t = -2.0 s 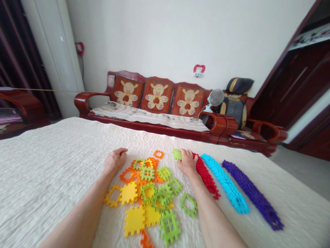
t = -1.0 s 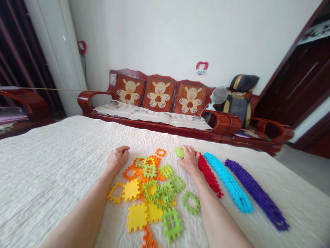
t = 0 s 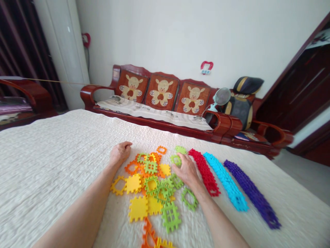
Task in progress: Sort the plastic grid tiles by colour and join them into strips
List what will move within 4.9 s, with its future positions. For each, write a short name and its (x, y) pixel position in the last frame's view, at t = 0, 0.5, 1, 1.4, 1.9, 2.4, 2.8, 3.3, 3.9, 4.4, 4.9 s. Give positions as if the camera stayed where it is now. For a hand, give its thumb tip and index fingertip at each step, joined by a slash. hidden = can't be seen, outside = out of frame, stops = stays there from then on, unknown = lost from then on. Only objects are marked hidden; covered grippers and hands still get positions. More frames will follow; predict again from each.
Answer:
green tile with round hole: (176, 161) (177, 164) (181, 154) (182, 153) (181, 153) (181, 152) (181, 152) (181, 152) hidden hidden hidden
green tile with cutout: (176, 181) (176, 181) (176, 181) (176, 181) (176, 181) (176, 181) (177, 179) (182, 171) (182, 155) stops
right hand: (175, 164)/(177, 154) (183, 170)/(175, 160) (184, 158)/(182, 148) (184, 159)/(182, 148) (185, 158)/(182, 148) (185, 189)/(170, 171) (180, 189)/(171, 170) (185, 177)/(181, 160) (183, 160)/(181, 149) (182, 159)/(182, 149) (181, 159)/(179, 149)

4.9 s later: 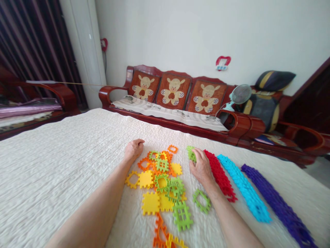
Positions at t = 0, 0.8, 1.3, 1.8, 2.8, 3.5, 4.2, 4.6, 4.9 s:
green four-pane window tile: (162, 165) (164, 163) (194, 157) (194, 157) (195, 153) hidden hidden hidden hidden
green lattice tile: (177, 184) (177, 184) (177, 184) (177, 184) (187, 166) (195, 157) (194, 159) stops
left hand: (141, 144)/(144, 142) (141, 144)/(143, 142) (141, 144)/(143, 142) (141, 144)/(143, 142) (141, 144)/(143, 142) (141, 144)/(143, 142) (141, 144)/(144, 142) (148, 146)/(149, 143) (152, 160)/(156, 150)
right hand: (193, 160)/(191, 149) (167, 168)/(165, 157) (193, 161)/(197, 152) (193, 161)/(197, 152) (190, 173)/(183, 160) (195, 161)/(194, 151) (193, 161)/(191, 154) (192, 161)/(190, 152) (190, 161)/(187, 153)

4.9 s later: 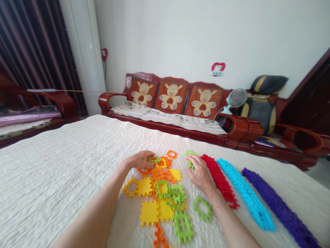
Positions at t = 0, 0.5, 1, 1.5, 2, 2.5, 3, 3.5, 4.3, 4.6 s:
green window tile: (154, 160) (168, 161) (173, 165) (196, 163) stops
left hand: (151, 166)/(155, 156) (163, 166)/(170, 148) (166, 169)/(175, 151) unknown
right hand: (189, 167)/(186, 159) (177, 170)/(176, 157) (173, 172)/(172, 159) (202, 170)/(200, 159) (199, 172)/(197, 159) (232, 178)/(232, 169) (213, 219)/(213, 201) (205, 219)/(206, 201) (205, 217)/(207, 199) (210, 221)/(203, 201)

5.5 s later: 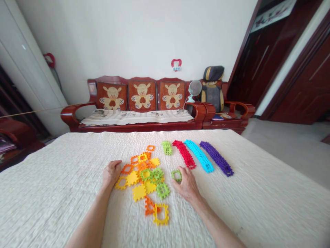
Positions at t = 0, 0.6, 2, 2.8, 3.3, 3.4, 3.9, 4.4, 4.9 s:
green tile with large opening: (177, 176) (168, 152) stops
green tile with arched opening: (146, 175) (146, 175) (146, 175) (168, 164) (170, 165) (169, 165) (168, 167) (170, 169) (174, 170)
right hand: (175, 179)/(177, 168) (166, 155)/(169, 147) (144, 182)/(144, 168) (169, 165)/(168, 165) (169, 167)/(171, 158) (168, 170)/(170, 158) (174, 171)/(166, 163) (172, 172)/(165, 163) (178, 175)/(168, 164)

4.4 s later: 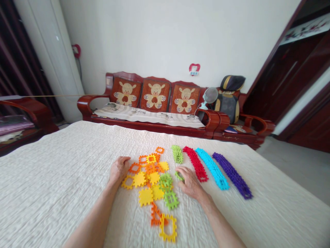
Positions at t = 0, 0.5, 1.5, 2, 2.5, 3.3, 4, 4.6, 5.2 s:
green tile with arched opening: (179, 177) (184, 178) (179, 160) stops
green open-frame tile: (166, 183) (166, 183) (166, 183) (166, 183) (166, 183) (166, 183) (167, 184) (180, 178) (188, 182)
left hand: (127, 162)/(130, 159) (126, 162)/(130, 159) (126, 161)/(130, 159) (126, 161)/(130, 159) (126, 162)/(130, 159) (120, 176)/(128, 170) (122, 171)/(127, 168) stops
right hand: (182, 180)/(176, 169) (188, 185)/(178, 171) (177, 161)/(183, 153) (177, 160)/(184, 152) (179, 164)/(182, 156) (169, 193)/(168, 177) (170, 192)/(170, 177) (181, 184)/(185, 171) (184, 183)/(187, 170)

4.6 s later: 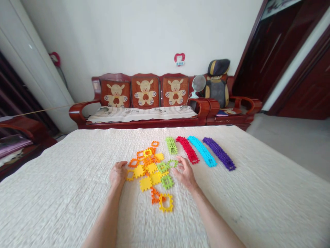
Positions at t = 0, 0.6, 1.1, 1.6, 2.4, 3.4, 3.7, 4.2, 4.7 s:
green open-frame tile: (173, 164) (180, 166) (179, 165) (177, 169) (173, 152) stops
green grid tile: (163, 167) (163, 167) (163, 167) (163, 167) (163, 167) (163, 167) (164, 165) (166, 169) (175, 166)
right hand: (174, 169)/(177, 157) (177, 167)/(178, 156) (176, 170)/(178, 155) (177, 172)/(178, 159) (177, 157)/(174, 147) (161, 172)/(163, 160) (165, 169)/(165, 159) (165, 172)/(166, 162) (177, 169)/(174, 158)

